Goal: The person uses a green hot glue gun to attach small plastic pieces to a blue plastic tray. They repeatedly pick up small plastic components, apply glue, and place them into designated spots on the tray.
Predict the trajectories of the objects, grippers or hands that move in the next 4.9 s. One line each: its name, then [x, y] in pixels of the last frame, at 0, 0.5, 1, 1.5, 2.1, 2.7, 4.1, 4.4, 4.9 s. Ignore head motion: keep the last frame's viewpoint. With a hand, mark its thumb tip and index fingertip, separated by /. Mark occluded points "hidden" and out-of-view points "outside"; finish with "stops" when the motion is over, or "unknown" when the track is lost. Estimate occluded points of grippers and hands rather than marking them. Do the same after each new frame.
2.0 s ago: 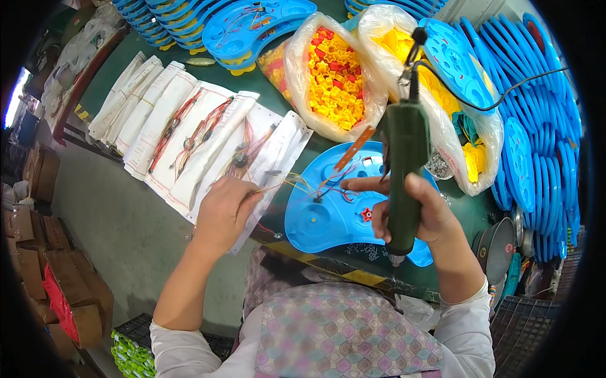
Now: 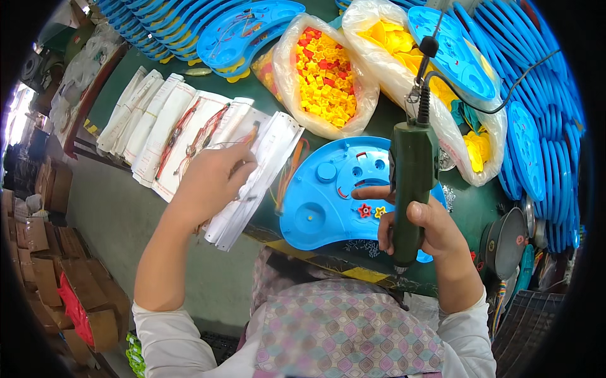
green electric screwdriver: [413, 184] [340, 169] [331, 178] [327, 168] [318, 172] [373, 141] [393, 192] [402, 191] [404, 180]
wire harness with orange circuit board: [279, 184] [275, 193] [278, 191] [280, 190] [280, 188] [293, 181] [308, 187] [309, 189] [311, 194]
bundle of red and yellow wires: [246, 142] [246, 151] [244, 154] [236, 169] [246, 157] [227, 175] [239, 153] [240, 151] [246, 185]
left hand: [251, 157]/[251, 155] [249, 188]/[252, 175] [253, 196]/[248, 183] [213, 168]/[202, 151] [248, 181]/[242, 172] [271, 212]/[272, 190] [296, 149]/[277, 158] [299, 152]/[279, 162] [308, 156]/[306, 157]
right hand: [413, 208]/[367, 189] [326, 193]/[297, 194] [319, 208]/[292, 204] [311, 191]/[295, 194] [304, 199]/[288, 202] [378, 144]/[320, 164] [397, 222]/[348, 208] [407, 215]/[359, 200] [405, 194]/[359, 190]

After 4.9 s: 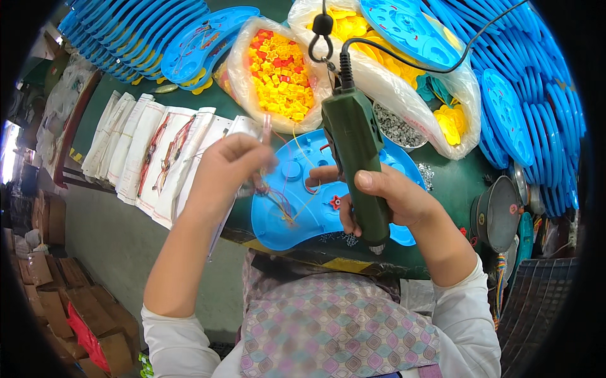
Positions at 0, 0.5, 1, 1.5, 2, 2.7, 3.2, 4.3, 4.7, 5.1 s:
green electric screwdriver: [359, 161] [336, 151] [441, 137] [457, 206] [446, 206] [442, 204] [443, 204] [436, 202] [433, 184] [407, 252]
wire harness with orange circuit board: [273, 189] [260, 204] [304, 187] [300, 184] [297, 185] [299, 184] [298, 184] [296, 183] [295, 185] [315, 194]
left hand: [264, 152]/[264, 154] [250, 185]/[238, 186] [334, 212]/[335, 202] [334, 209]/[336, 202] [336, 211]/[337, 205] [338, 207]/[340, 202] [337, 207]/[340, 202] [335, 209]/[337, 204] [335, 209]/[336, 205] [324, 229]/[326, 217]
right hand: [355, 174]/[318, 178] [325, 158]/[313, 172] [453, 140]/[385, 127] [465, 233]/[414, 146] [443, 236]/[400, 152] [440, 245]/[400, 151] [419, 227]/[402, 158] [427, 234]/[385, 161] [446, 227]/[378, 149] [403, 296]/[349, 220]

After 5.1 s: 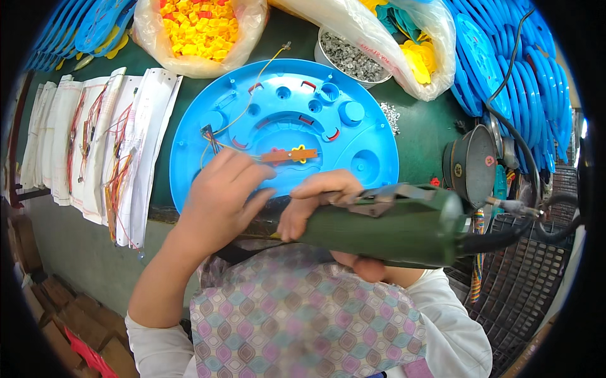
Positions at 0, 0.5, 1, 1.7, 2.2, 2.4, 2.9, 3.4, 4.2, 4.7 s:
green electric screwdriver: [381, 227] [419, 200] [435, 229] [423, 227] [451, 231] [454, 228] [464, 178] [437, 153] [380, 139] [421, 127]
wire harness with orange circuit board: [237, 151] [237, 151] [237, 151] [237, 151] [237, 151] [237, 151] [237, 151] [224, 147] [248, 116] [237, 157]
left hand: [266, 193]/[266, 178] [271, 217]/[271, 207] [283, 214]/[287, 200] [291, 206]/[297, 200] [313, 214]/[317, 205] [311, 212]/[313, 205] [304, 160]/[301, 152] [303, 164]/[298, 158] [259, 165]/[259, 158] [206, 174]/[198, 156]
right hand: [379, 287]/[294, 183] [456, 256]/[369, 144] [442, 281]/[387, 173] [424, 277]/[388, 173] [475, 285]/[445, 177] [477, 282]/[446, 171] [485, 245]/[413, 104] [436, 206]/[353, 96] [359, 222]/[286, 100] [476, 185]/[364, 62]

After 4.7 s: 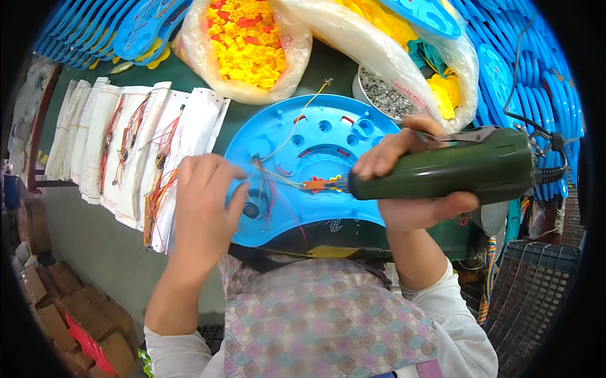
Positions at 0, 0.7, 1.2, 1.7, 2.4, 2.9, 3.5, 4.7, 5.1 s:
green electric screwdriver: [443, 170] [469, 191] [483, 191] [487, 182] [493, 181] [505, 194] [494, 202] [485, 221] [478, 219]
wire harness with orange circuit board: [279, 181] [283, 174] [306, 172] [307, 170] [310, 185] [298, 165] stops
left hand: [249, 194]/[244, 178] [222, 163]/[222, 151] [357, 135]/[366, 120] [346, 135]/[357, 125] [353, 149]/[367, 138] [370, 163]/[384, 150] [385, 202]/[387, 192] [371, 213]/[372, 201] [369, 218]/[366, 205]
right hand: [483, 218]/[400, 109] [508, 226]/[451, 137] [510, 222]/[466, 149] [512, 208]/[471, 143] [495, 195]/[473, 143] [516, 227]/[499, 153] [513, 240]/[491, 161] [491, 259]/[454, 173] [481, 251]/[445, 178]

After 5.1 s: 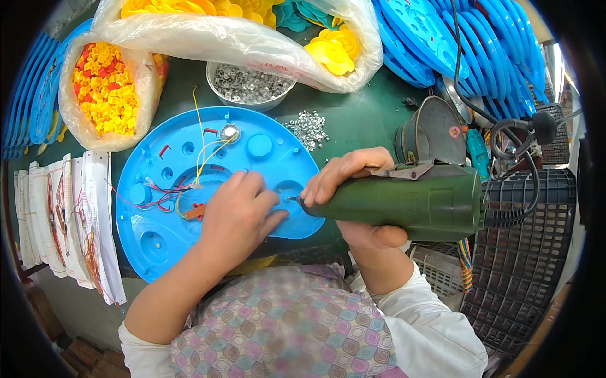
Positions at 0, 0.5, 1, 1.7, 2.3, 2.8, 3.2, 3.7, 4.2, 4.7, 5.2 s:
green electric screwdriver: [396, 200] [388, 171] [390, 202] [139, 291] [136, 262] [144, 246] [176, 184] [420, 134] [356, 53] [391, 57] [381, 62]
small clear plastic cap: hidden hidden hidden hidden hidden hidden hidden hidden hidden [263, 96] [254, 115]
left hand: [279, 219]/[267, 208] [277, 210]/[269, 206] [258, 221]/[253, 210] [170, 252]/[158, 249] [184, 263]/[159, 257] [183, 261]/[162, 257] [171, 261]/[159, 248] [166, 222]/[158, 209] [248, 98]/[248, 100] [258, 102]/[257, 91] [248, 124]/[248, 111]
right hand: [405, 251]/[337, 154] [387, 231]/[303, 141] [453, 265]/[340, 131] outside/[116, 206] [146, 323]/[122, 204] [146, 303]/[123, 222] [199, 206]/[150, 153] [462, 162]/[403, 68] [336, 47]/[327, 27] [434, 76]/[368, 18] [439, 78]/[355, 22]

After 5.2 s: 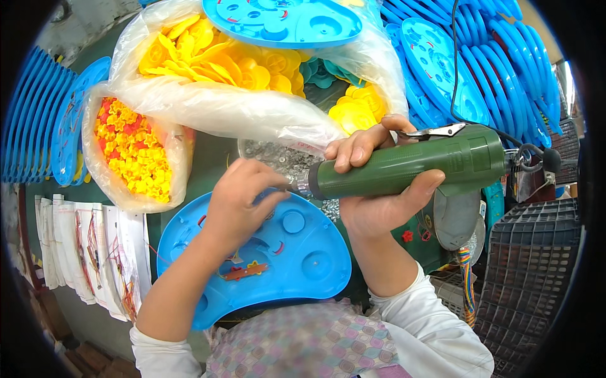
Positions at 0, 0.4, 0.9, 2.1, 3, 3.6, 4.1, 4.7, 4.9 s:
green electric screwdriver: [409, 165] [406, 188] [397, 197] [383, 189] [384, 188] [384, 207] [381, 208] [365, 191] [377, 187]
small clear plastic cap: [287, 189] [267, 207] [269, 209] [274, 211] [275, 216] [272, 214] [272, 213] [272, 215] hidden
left hand: [281, 197]/[281, 186] [265, 216]/[263, 207] [261, 217]/[264, 206] [268, 221]/[264, 212] [272, 226]/[268, 216] [274, 230]/[270, 218] [272, 230]/[268, 212] [273, 231]/[268, 212] [274, 230]/[276, 214]
right hand: [459, 183]/[388, 115] [456, 215]/[384, 136] [445, 230]/[370, 137] [396, 222]/[335, 140] [437, 222]/[352, 137] [436, 263]/[350, 149] [402, 265]/[342, 152] [365, 255]/[290, 167] [420, 225]/[322, 148]

